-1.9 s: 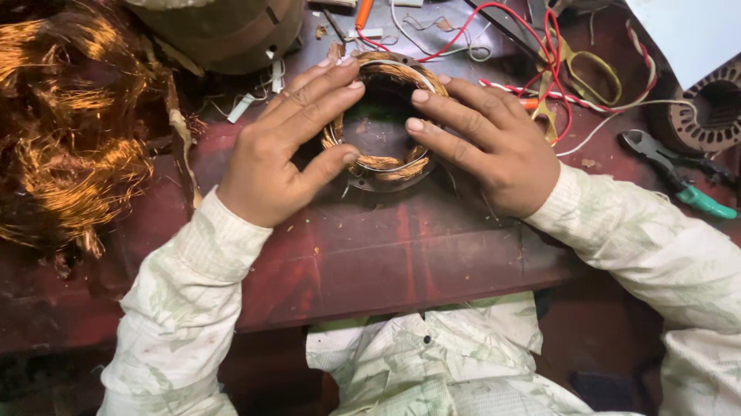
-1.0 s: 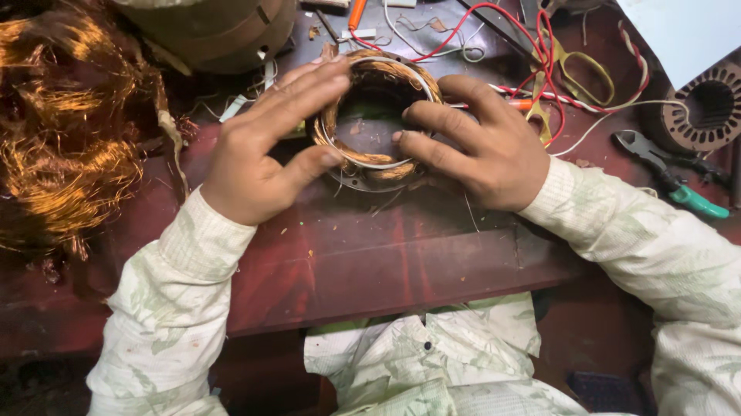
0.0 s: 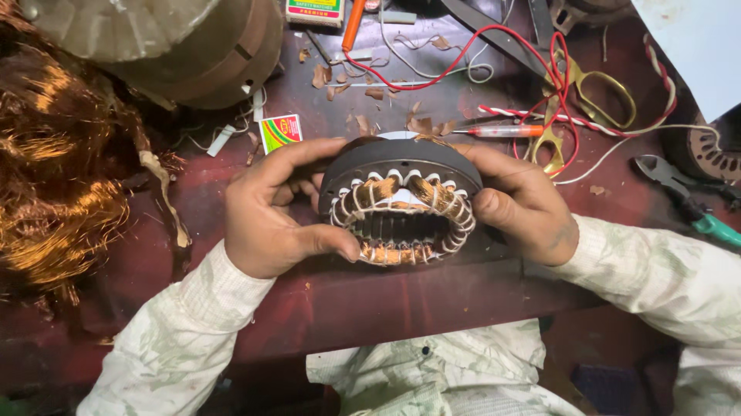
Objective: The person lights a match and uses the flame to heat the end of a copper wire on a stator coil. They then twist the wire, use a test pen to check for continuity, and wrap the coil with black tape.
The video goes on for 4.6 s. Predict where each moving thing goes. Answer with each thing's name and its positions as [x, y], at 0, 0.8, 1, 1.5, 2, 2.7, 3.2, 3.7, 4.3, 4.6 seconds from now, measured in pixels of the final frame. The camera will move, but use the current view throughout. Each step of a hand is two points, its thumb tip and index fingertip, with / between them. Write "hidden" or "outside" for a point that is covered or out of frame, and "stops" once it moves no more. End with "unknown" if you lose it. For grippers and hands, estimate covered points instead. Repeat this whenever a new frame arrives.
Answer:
copper-wound stator: [401, 196] [405, 208] [405, 208] [404, 207] [405, 207] [403, 203] [403, 212] [407, 178] [401, 144] [401, 147]
white insulation paper strip: [398, 135] hidden hidden hidden hidden hidden [410, 160] [407, 181] [405, 89] [409, 96]
left hand: [357, 250]/[336, 146] [367, 254]/[340, 154] [369, 256]/[340, 155] [366, 250]/[342, 153] [365, 249]/[339, 153] [359, 215]/[343, 150] [359, 241]/[329, 137] [343, 202]/[331, 125] [352, 174]/[314, 110] [342, 181]/[313, 115]
right hand: [484, 203]/[436, 155] [487, 195]/[434, 167] [487, 194]/[433, 166] [484, 193]/[435, 168] [483, 193]/[437, 170] [489, 198]/[439, 169] [473, 269]/[447, 158] [457, 246]/[460, 171] [453, 217]/[468, 90] [506, 218]/[519, 48]

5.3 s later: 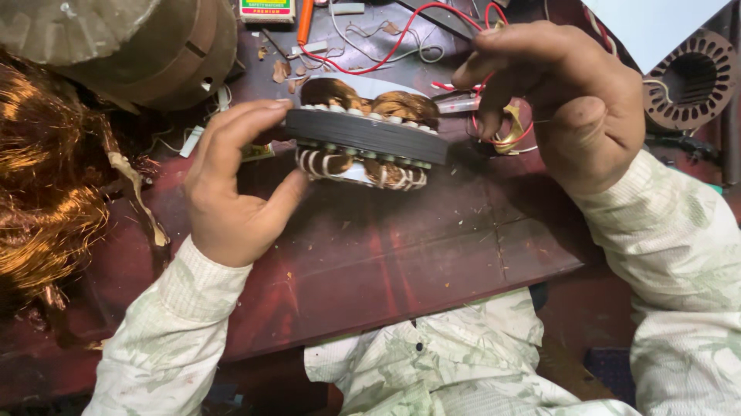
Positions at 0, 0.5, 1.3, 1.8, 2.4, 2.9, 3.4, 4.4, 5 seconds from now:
copper-wound stator: [366, 134] [328, 192] [325, 185] [325, 157] [325, 144] [333, 157] stops
clear test pen with orange cap: [460, 104] [460, 104] [460, 104] [460, 104] [460, 104] [460, 104] [460, 104] [517, 88] [348, 50]
white insulation paper strip: [368, 87] [332, 212] [329, 167] [323, 111] [279, 77] [377, 85] stops
left hand: [303, 169]/[271, 114] [301, 178]/[262, 143] [311, 180]/[252, 151] [293, 180]/[247, 126] [312, 193]/[235, 124] [244, 152]/[178, 107] [290, 30]/[272, 25] [272, 79]/[269, 37] [278, 72]/outside
right hand: [589, 125]/[492, 41] [445, 209]/[443, 175] [414, 213]/[421, 133] [415, 174]/[396, 103] [417, 149]/[396, 77] [460, 81]/[462, 24] [518, 45]/[504, 18] [542, 79]/[525, 34] [356, 54]/[347, 26]

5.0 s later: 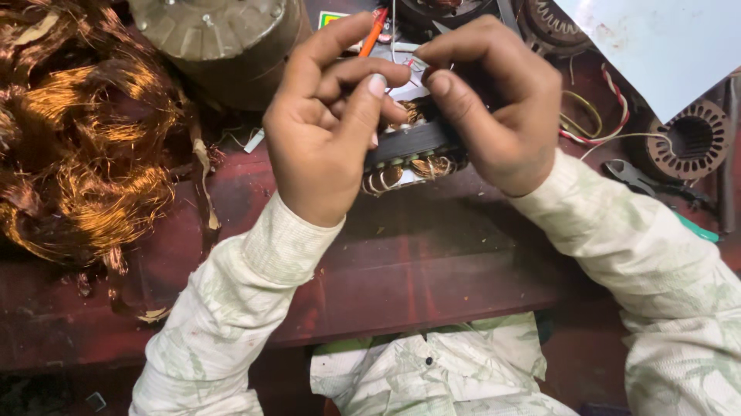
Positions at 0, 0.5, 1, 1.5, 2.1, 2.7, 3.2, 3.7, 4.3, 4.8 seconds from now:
clear test pen with orange cap: [434, 72] [463, 80] [445, 69] [461, 60] [467, 55] [466, 57] [449, 81] [439, 87] [438, 82] [447, 77]
left hand: [372, 86]/[354, 25] [346, 69]/[345, 47] [338, 49]/[359, 33] [360, 59]/[375, 46] [354, 66]/[360, 49] [343, 57]/[343, 49] [330, 52]/[334, 52] [382, 88]/[349, 11] [374, 91]/[346, 68] [270, 44]/[230, 23]
right hand: [436, 77]/[432, 58] [435, 82]/[427, 70] [408, 67]/[411, 57] [419, 53]/[423, 45] [425, 52]/[430, 40] [432, 57]/[432, 38] [401, 98]/[407, 88] [398, 98]/[407, 87] [399, 102]/[403, 86] [410, 94]/[421, 86]

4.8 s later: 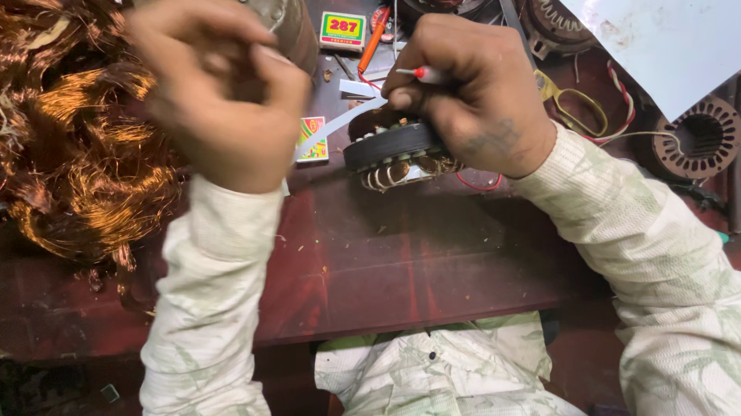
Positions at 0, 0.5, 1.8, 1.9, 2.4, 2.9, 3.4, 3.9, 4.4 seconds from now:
clear test pen with orange cap: [434, 75] [430, 76] [436, 72] [437, 71] [431, 82] [425, 69] [426, 74] [394, 66] [393, 69]
left hand: [266, 47]/[225, 27] [381, 112]/outside [280, 57]/[259, 1] [341, 84]/[332, 46] [352, 85]/[358, 68] [364, 84]/[367, 67] [358, 85]/[364, 79] [338, 73]/[334, 67] [335, 63]/[330, 63]
right hand: [401, 94]/[411, 85] [393, 100]/[406, 92] [405, 93]/[414, 93] [397, 90]/[411, 90] [385, 97]/[402, 77] [403, 82]/[412, 60] [397, 89]/[411, 74] outside [497, 101]/[489, 86]

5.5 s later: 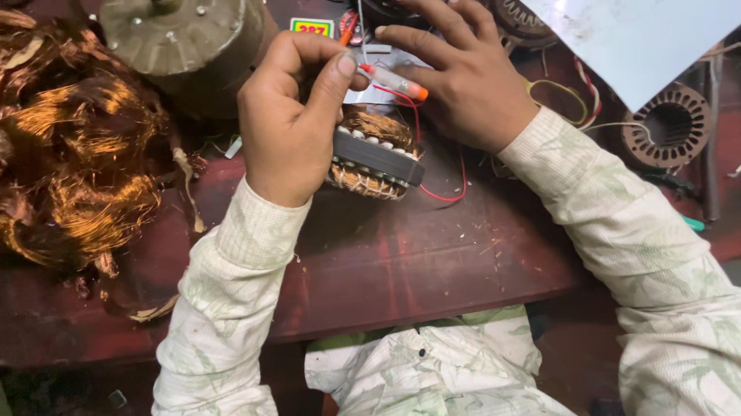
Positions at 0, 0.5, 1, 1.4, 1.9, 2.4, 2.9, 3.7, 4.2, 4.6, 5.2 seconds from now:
clear test pen with orange cap: [393, 81] [394, 67] [390, 59] [377, 47] [367, 35] [365, 35] [369, 43] [372, 36] [373, 40] stops
orange probe with red lead: [347, 31] [347, 31] [347, 31] [347, 31] [431, 63] [443, 58] [426, 63] [502, 36] [447, 83] [426, 96] [424, 102]
white insulation paper strip: hidden hidden hidden [465, 31] [498, 42] [466, 23] [437, 32] hidden hidden hidden hidden
left hand: [345, 59]/[341, 62] [328, 47]/[335, 49] [321, 43]/[329, 45] [303, 39]/[316, 40] [291, 37]/[305, 37] [287, 36]/[302, 36] [297, 40]/[306, 41] [298, 42]/[306, 42] [302, 42]/[307, 41] [304, 43]/[311, 41] [307, 44]/[314, 42]
right hand: [415, 91]/[406, 76] [436, 71]/[434, 56] [461, 63]/[450, 47] [539, 30]/[517, 10] [593, 16]/[580, 27] [601, 30]/[612, 3] [451, 95]/[426, 69] [528, 76]/[504, 69] [421, 122]/[418, 94] [418, 114]/[408, 86] [414, 110]/[404, 96]

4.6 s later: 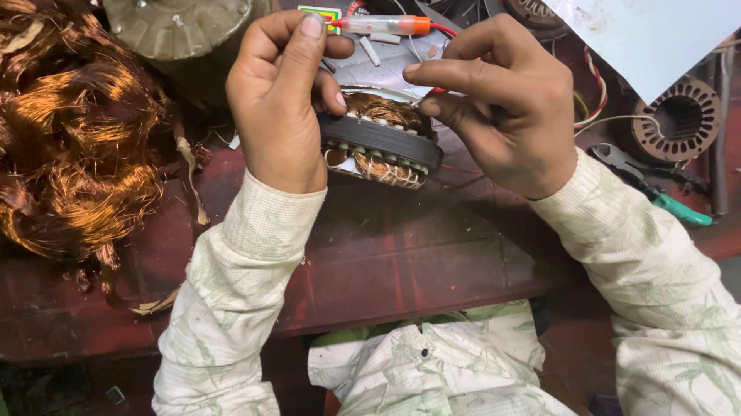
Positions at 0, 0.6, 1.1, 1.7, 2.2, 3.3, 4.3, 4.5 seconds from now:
clear test pen with orange cap: [386, 24] [387, 25] [388, 27] [387, 28] [387, 31] [385, 38] [389, 46] [387, 46]
orange probe with red lead: [443, 90] [443, 97] [430, 102] [439, 107] [442, 103] [438, 121] hidden hidden
left hand: [307, 26]/[315, 24] [310, 27]/[318, 25] [311, 29]/[319, 26] [313, 29]/[318, 27] [312, 30]/[317, 28] [311, 33]/[316, 32] [320, 38]/[325, 39] [318, 37]/[325, 40]
right hand: [428, 106]/[419, 76] [424, 102]/[414, 87] [408, 123]/[404, 87] [412, 124]/[413, 105] [426, 112]/[421, 93] [461, 128]/[458, 128] [423, 179]/[411, 177] [424, 177]/[411, 175]

